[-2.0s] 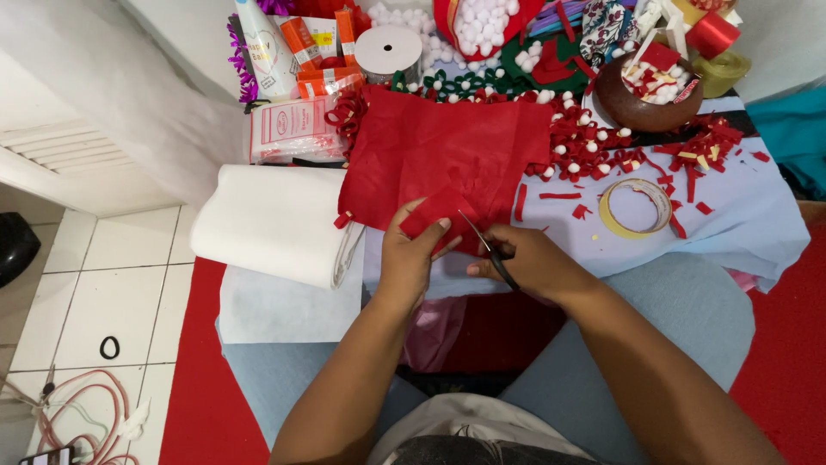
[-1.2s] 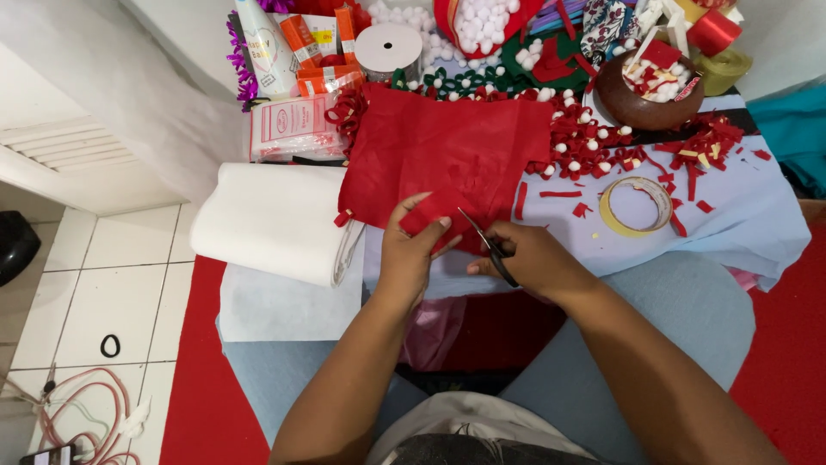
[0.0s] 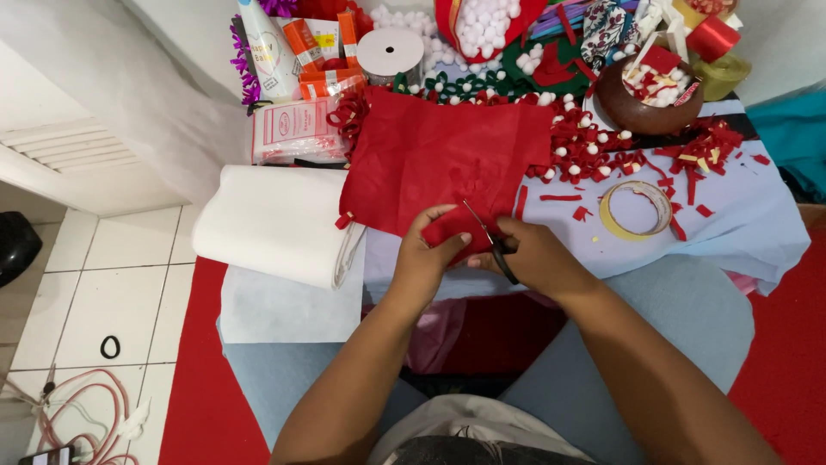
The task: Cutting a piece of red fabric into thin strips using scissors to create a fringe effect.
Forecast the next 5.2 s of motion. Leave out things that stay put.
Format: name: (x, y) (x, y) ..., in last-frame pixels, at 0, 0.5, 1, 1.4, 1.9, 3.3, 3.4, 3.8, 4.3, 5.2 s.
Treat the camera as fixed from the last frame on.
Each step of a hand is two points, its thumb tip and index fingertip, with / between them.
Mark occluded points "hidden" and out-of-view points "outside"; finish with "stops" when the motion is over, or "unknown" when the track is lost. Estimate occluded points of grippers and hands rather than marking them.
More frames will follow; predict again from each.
black-handled scissors: (493, 244) (513, 225) (488, 256) (487, 253) (489, 252) (498, 242) (497, 243) (529, 221) (532, 220) (521, 228)
small red fabric piece: (456, 230) (439, 225) (437, 225) (436, 225) (437, 225) (435, 225) (434, 226) (466, 245) (479, 252) (471, 240)
left hand: (465, 235)/(452, 206) (437, 216)/(430, 203) (428, 209)/(431, 204) (427, 212)/(431, 206) (426, 214)/(432, 208) (425, 212)/(431, 210) (424, 211)/(427, 210) (480, 233)/(472, 236) (465, 246)/(488, 238) (461, 252)/(470, 218)
right hand: (470, 263)/(502, 259) (484, 244)/(511, 211) (465, 280)/(484, 249) (466, 273)/(477, 261) (466, 269)/(475, 261) (476, 258)/(481, 246) (474, 259)/(480, 246) (490, 235)/(503, 213) (493, 234)/(507, 216) (490, 249)/(500, 226)

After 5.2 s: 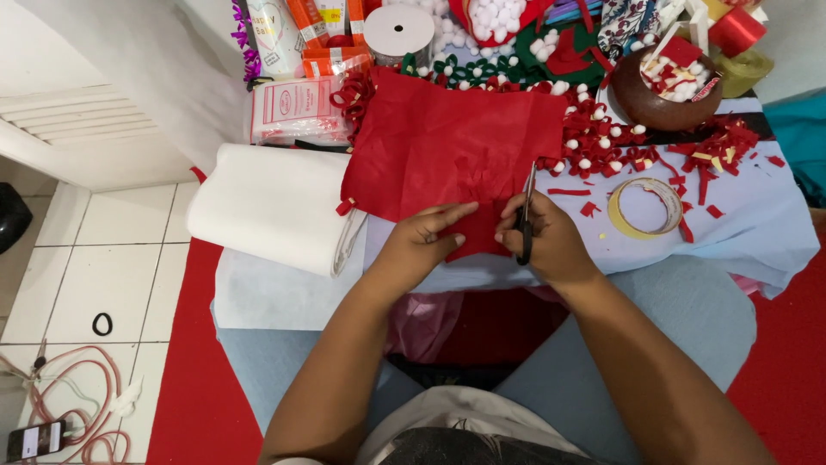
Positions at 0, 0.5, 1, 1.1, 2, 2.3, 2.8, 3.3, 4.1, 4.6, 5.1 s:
black-handled scissors: (527, 218) (493, 253) (494, 249) (494, 249) (494, 243) (496, 245) (494, 279) (480, 315) (564, 251) (546, 249) (555, 250)
small red fabric piece: (475, 229) (448, 211) (454, 214) (454, 214) (460, 218) (460, 216) (464, 213) (462, 213) (464, 224) (465, 223) (458, 220)
left hand: (465, 240)/(475, 206) (441, 216)/(426, 171) (457, 225)/(443, 179) (459, 224)/(443, 178) (450, 220)/(458, 207) (441, 216)/(458, 192) (458, 225)/(464, 201) (453, 222)/(460, 197) (460, 231)/(468, 215) (460, 231)/(467, 213) (448, 223)/(465, 209)
right hand: (494, 239)/(505, 215) (474, 276)/(478, 261) (471, 272)/(475, 259) (471, 274)/(476, 259) (471, 268)/(479, 255) (473, 269)/(479, 252) (474, 320)/(474, 273) (457, 344)/(456, 291) (527, 261)/(565, 218) (509, 261)/(545, 223) (529, 241)/(559, 208)

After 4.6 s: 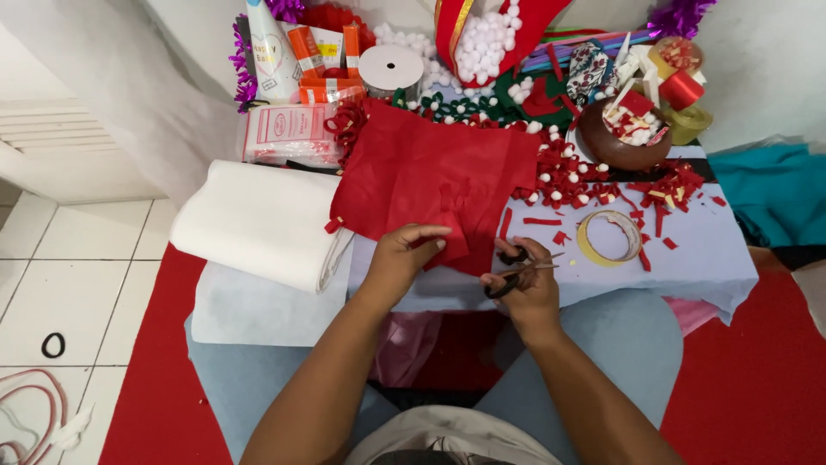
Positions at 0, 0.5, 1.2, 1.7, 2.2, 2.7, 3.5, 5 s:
black-handled scissors: (519, 267) (527, 268) (489, 298) (483, 302) (475, 306) (474, 299) (477, 299) (474, 288)
left hand: (442, 247)/(449, 231) (430, 240)/(447, 227) (454, 249)/(456, 228) (447, 256)/(441, 226) (449, 261)/(439, 227) (453, 264)/(443, 225) (452, 264)/(439, 223) (460, 268)/(447, 224)
right hand: (486, 277)/(518, 243) (504, 259)/(530, 231) (478, 314)/(491, 276) (474, 317)/(481, 277) (465, 323)/(470, 284) (461, 317)/(465, 285) (463, 316)/(469, 286) (464, 307)/(470, 279)

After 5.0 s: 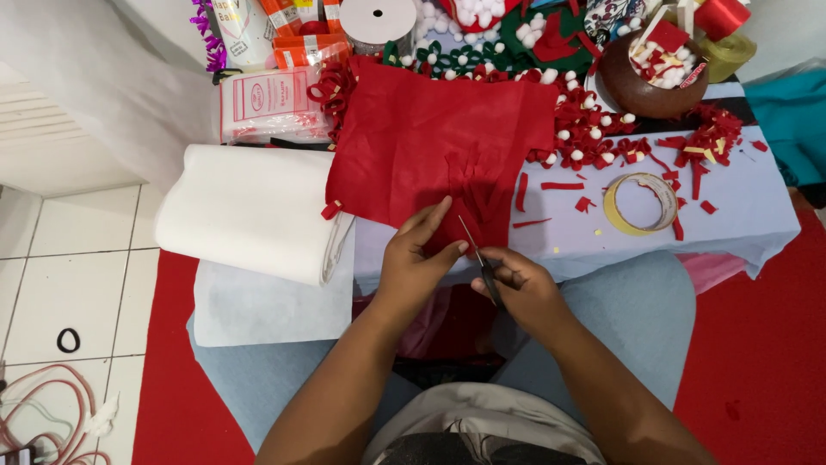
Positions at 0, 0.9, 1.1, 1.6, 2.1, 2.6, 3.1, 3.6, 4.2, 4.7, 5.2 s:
small red fabric piece: (450, 226) (450, 227) (450, 227) (431, 225) (433, 224) (442, 218) (446, 217) stops
left hand: (467, 246)/(449, 196) (470, 250)/(451, 196) (469, 251)/(451, 195) (437, 231)/(437, 201) (439, 228)/(440, 226) (443, 229)/(436, 197) (448, 232)/(438, 190) stops
right hand: (473, 284)/(477, 252) (469, 269)/(482, 249) (467, 268)/(478, 248) (480, 281)/(494, 257) (473, 294)/(483, 268) (472, 287)/(483, 269) (471, 286)/(482, 264) (478, 278)/(487, 259) stops

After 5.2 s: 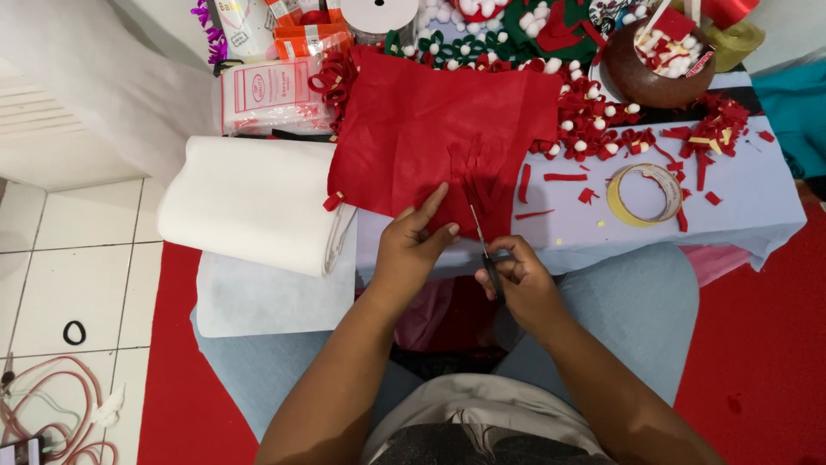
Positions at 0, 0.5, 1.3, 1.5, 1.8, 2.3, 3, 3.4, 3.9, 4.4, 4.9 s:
small red fabric piece: (452, 211) (450, 211) (451, 210) (451, 210) (451, 210) (464, 226) (442, 208) stops
left hand: (452, 230)/(442, 187) (450, 229)/(440, 188) (449, 228)/(439, 186) (450, 228)/(440, 186) (449, 228)/(439, 186) (470, 246)/(465, 200) (441, 217)/(432, 182) (446, 220)/(433, 183) stops
right hand: (476, 272)/(486, 252) (478, 277)/(489, 253) (476, 274)/(486, 253) (475, 273)/(486, 253) (483, 269)/(490, 250) (489, 266)/(496, 247) (467, 285)/(479, 259) (467, 277)/(478, 256) stops

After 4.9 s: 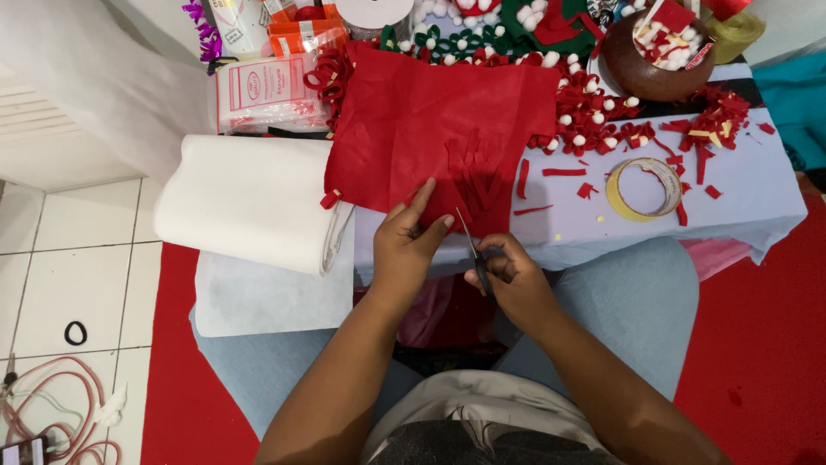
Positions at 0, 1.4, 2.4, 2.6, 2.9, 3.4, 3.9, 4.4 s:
black-handled scissors: (476, 256) (473, 245) (473, 237) (475, 237) (482, 236) (473, 257) stops
right hand: (468, 275)/(478, 251) (464, 264)/(475, 241) (464, 256)/(475, 234) (466, 255)/(477, 233) (472, 251)/(484, 230) (465, 277)/(476, 248) stops

